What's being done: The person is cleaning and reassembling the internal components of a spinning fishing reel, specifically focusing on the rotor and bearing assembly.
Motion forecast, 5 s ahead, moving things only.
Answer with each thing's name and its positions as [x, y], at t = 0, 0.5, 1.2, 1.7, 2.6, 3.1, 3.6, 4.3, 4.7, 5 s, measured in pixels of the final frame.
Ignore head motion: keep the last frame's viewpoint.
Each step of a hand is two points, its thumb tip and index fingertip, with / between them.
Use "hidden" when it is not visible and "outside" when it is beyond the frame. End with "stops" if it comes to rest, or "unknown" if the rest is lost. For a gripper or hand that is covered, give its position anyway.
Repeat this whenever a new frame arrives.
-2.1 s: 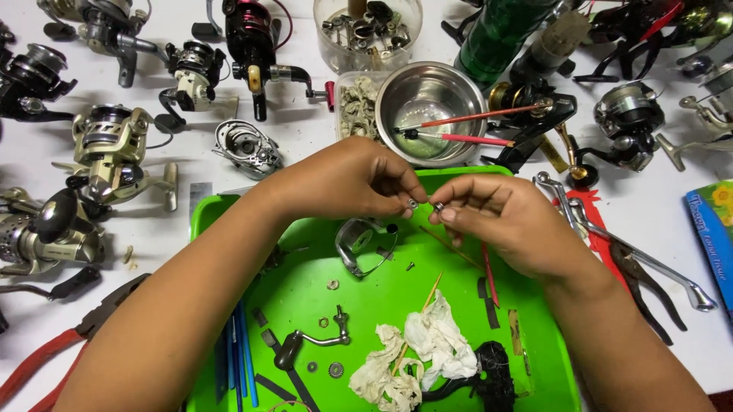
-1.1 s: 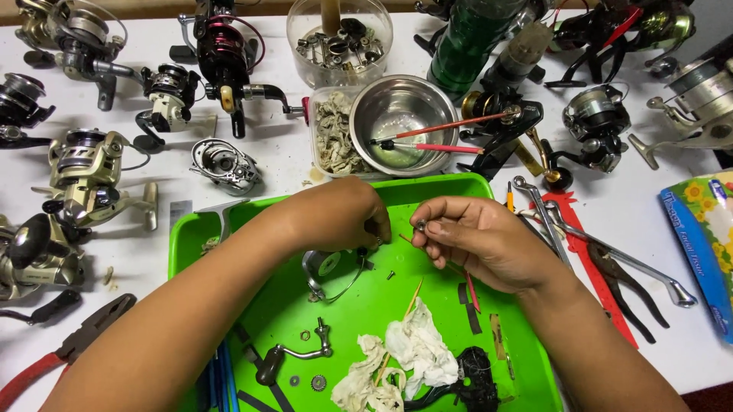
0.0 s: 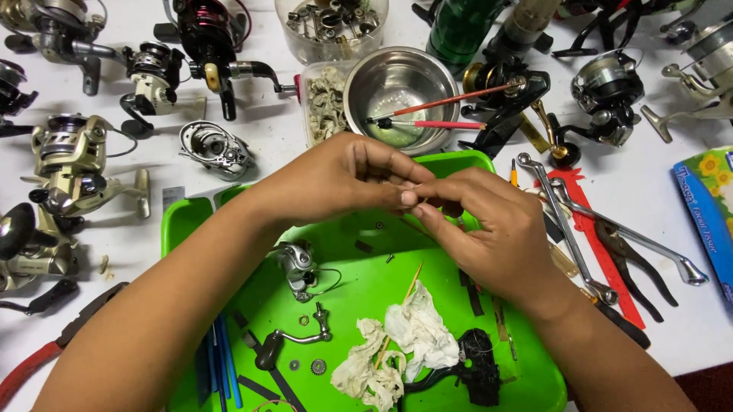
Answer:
small metal ball bearing: [417, 200] [397, 187] [394, 193] [396, 192] [412, 201] [411, 202] [411, 187] [411, 196] stops
long wooden skewer: [397, 315] [397, 315] [396, 318] [404, 292] [511, 184] [506, 192] [536, 173] [512, 193] stops
left hand: [414, 204]/[433, 181] [390, 196]/[410, 171] [385, 202]/[412, 178] [390, 197]/[415, 178] [404, 204]/[426, 175] [404, 204]/[424, 179] [408, 187]/[425, 180] [409, 207]/[425, 188] stops
right hand: [417, 200]/[412, 184] [436, 249]/[430, 252] [441, 282]/[423, 281] [437, 285]/[412, 273] [434, 200]/[432, 189] [433, 201]/[431, 192] [452, 197]/[456, 179] [436, 199]/[440, 188] stops

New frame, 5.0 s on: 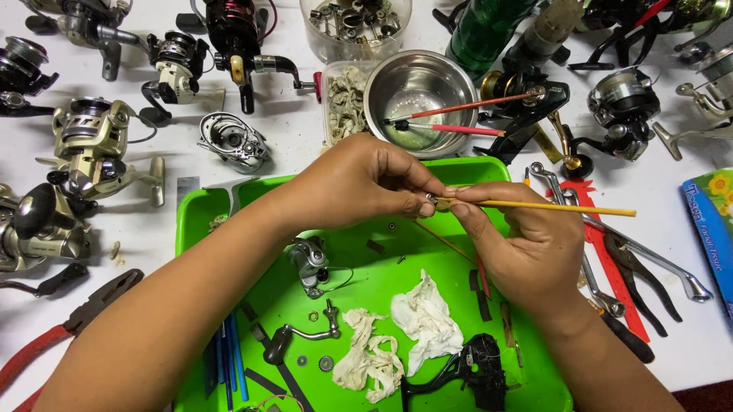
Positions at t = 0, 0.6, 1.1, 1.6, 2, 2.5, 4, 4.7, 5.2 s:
small metal ball bearing: [429, 198] [432, 171] [437, 141] [449, 152] [445, 154] [433, 152] [446, 188] [453, 189] [454, 189]
long wooden skewer: [535, 206] [520, 184] [466, 185] [469, 189] [467, 186] [507, 217] [521, 234] [544, 217] [550, 220]
left hand: [431, 211]/[444, 195] [429, 182]/[447, 164] [427, 142]/[446, 119] [436, 155]/[455, 137] [437, 162]/[451, 141] [429, 160]/[443, 139] [446, 196]/[454, 178] [451, 199]/[458, 180] [452, 198]/[460, 178]
right hand: [455, 205]/[460, 193] [522, 189]/[504, 183] [466, 197]/[448, 163] [467, 197]/[454, 170] [469, 197]/[451, 168] [517, 221]/[471, 175] [473, 215]/[467, 202] [490, 203]/[485, 192] [497, 204]/[491, 193]

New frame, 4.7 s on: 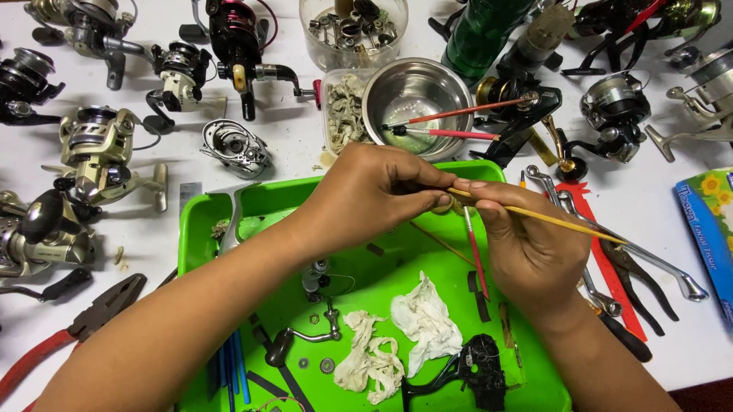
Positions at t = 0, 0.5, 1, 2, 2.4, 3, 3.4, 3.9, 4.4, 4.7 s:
long wooden skewer: [537, 216] [543, 219] [550, 222] [582, 210] [579, 208] [576, 203] [568, 210] [564, 224] [577, 205] [569, 224]
left hand: [447, 200]/[454, 182] [449, 199]/[456, 180] [452, 202]/[457, 188] [448, 189]/[465, 182] [447, 190]/[459, 200] [448, 189]/[458, 202] [451, 193]/[463, 196] stops
right hand: [485, 203]/[480, 193] [492, 204]/[486, 194] [486, 204]/[486, 196] [527, 198]/[513, 184] [527, 199]/[507, 183] [521, 196]/[502, 185] [511, 195]/[495, 190] [501, 203]/[494, 194] [523, 196]/[503, 190] [502, 204]/[496, 195]

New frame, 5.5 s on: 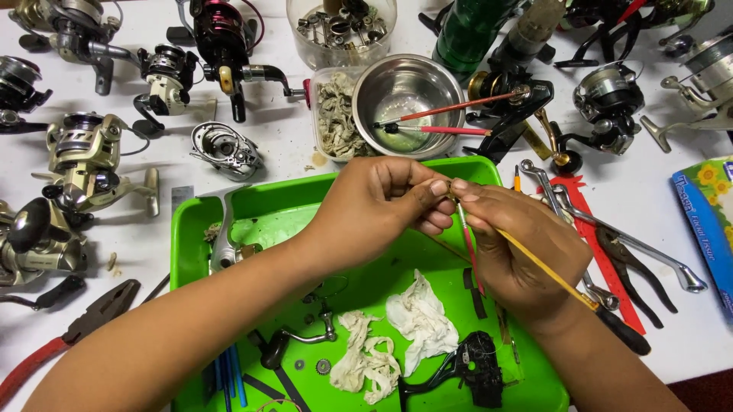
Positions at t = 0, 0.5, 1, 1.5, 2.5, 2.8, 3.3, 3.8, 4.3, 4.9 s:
small metal ball bearing: [449, 188] [445, 173] [433, 169] [432, 163] [455, 186] [456, 192] [456, 197] [453, 203] [451, 203] [448, 197]
long wooden skewer: [527, 252] [596, 188] [494, 183] [492, 175] [482, 194] [483, 198] hidden hidden hidden [463, 202]
left hand: [444, 184]/[455, 193] [437, 176]/[448, 180] [431, 178]/[436, 160] [431, 176]/[441, 153] [448, 197]/[459, 175] [454, 210]/[464, 178] [450, 211]/[461, 180] [454, 216]/[457, 191] [458, 216]/[448, 199] [452, 209]/[452, 189]
right hand: [476, 215]/[467, 204] [549, 186]/[528, 169] [491, 196]/[482, 178] [494, 181]/[477, 159] [474, 197]/[462, 180] [464, 205]/[466, 191] [459, 207]/[450, 197] [456, 216]/[464, 199] [451, 217]/[457, 203] [453, 210]/[459, 201]

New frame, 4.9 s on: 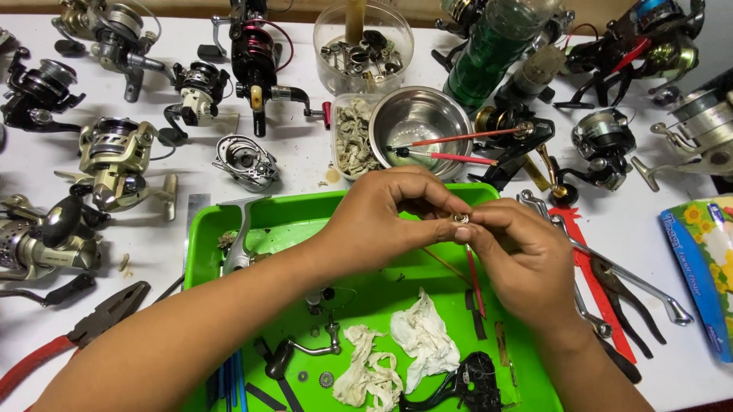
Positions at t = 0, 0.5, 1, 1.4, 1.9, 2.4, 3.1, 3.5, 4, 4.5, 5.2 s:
small metal ball bearing: [459, 219] [463, 215] [475, 190] [471, 203] [463, 215] [475, 205] [449, 193] [453, 194] [457, 202] [456, 203] [455, 217]
long wooden skewer: [472, 224] [474, 221] [499, 209] [484, 211] [484, 210] [485, 208] [494, 211] [538, 195] [561, 184] [583, 216] [594, 211]
left hand: [463, 230]/[464, 211] [459, 224]/[475, 182] [461, 237]/[465, 163] [477, 272]/[487, 177] [473, 278]/[484, 184] [465, 254]/[484, 161] [449, 211]/[452, 187] [448, 207]/[459, 186] [451, 212]/[466, 192] [450, 210]/[466, 193] [451, 220]/[457, 211]
right hand: [462, 230]/[468, 223] [460, 228]/[467, 218] [479, 211]/[481, 194] [469, 220]/[472, 213] [460, 228]/[463, 225] [474, 217]/[480, 215] [485, 221]/[479, 213] [539, 223]/[532, 199] [553, 212]/[543, 186] [576, 226]/[550, 175] [536, 222]/[540, 213]

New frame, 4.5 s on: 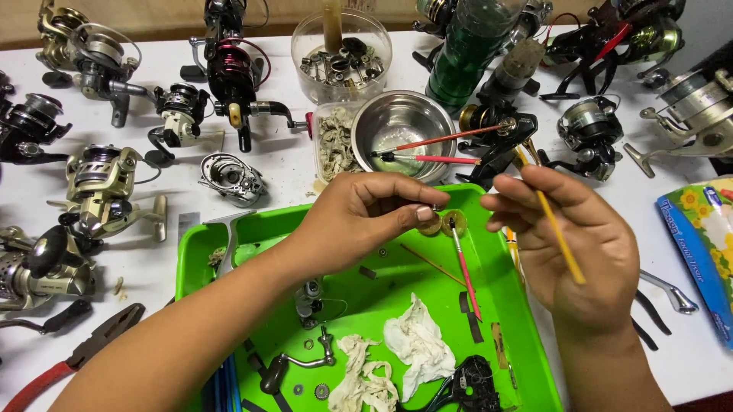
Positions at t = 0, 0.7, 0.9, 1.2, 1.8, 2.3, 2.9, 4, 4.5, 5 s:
small metal ball bearing: [435, 207] [435, 220] [436, 224] [437, 227] [440, 227] [440, 225] [437, 217] [409, 190] [423, 242] [428, 246]
long wooden skewer: [550, 215] [556, 211] [550, 212] [550, 214] [548, 226] [551, 223] [554, 224] [383, 348] stops
crumpled white tissue: [418, 344] [418, 344] [418, 344] [418, 344] [418, 344] [418, 344] [418, 344] [418, 344] [411, 316] [412, 298]
left hand: [428, 214]/[445, 196] [431, 224]/[437, 215] [431, 228]/[438, 218] [432, 230]/[439, 220] [430, 232]/[434, 223] [431, 231]/[435, 221] [430, 224]/[435, 214] [408, 203]/[408, 186] [419, 257]/[429, 236] [424, 260]/[437, 242]
right hand: [556, 223]/[529, 172] [513, 221]/[516, 212] [501, 222]/[515, 209] [498, 223]/[514, 212] [490, 231]/[507, 223] [495, 225]/[512, 219] [505, 226]/[521, 216] [440, 286]/[423, 270] [433, 297]/[424, 294] [442, 305]/[441, 289]

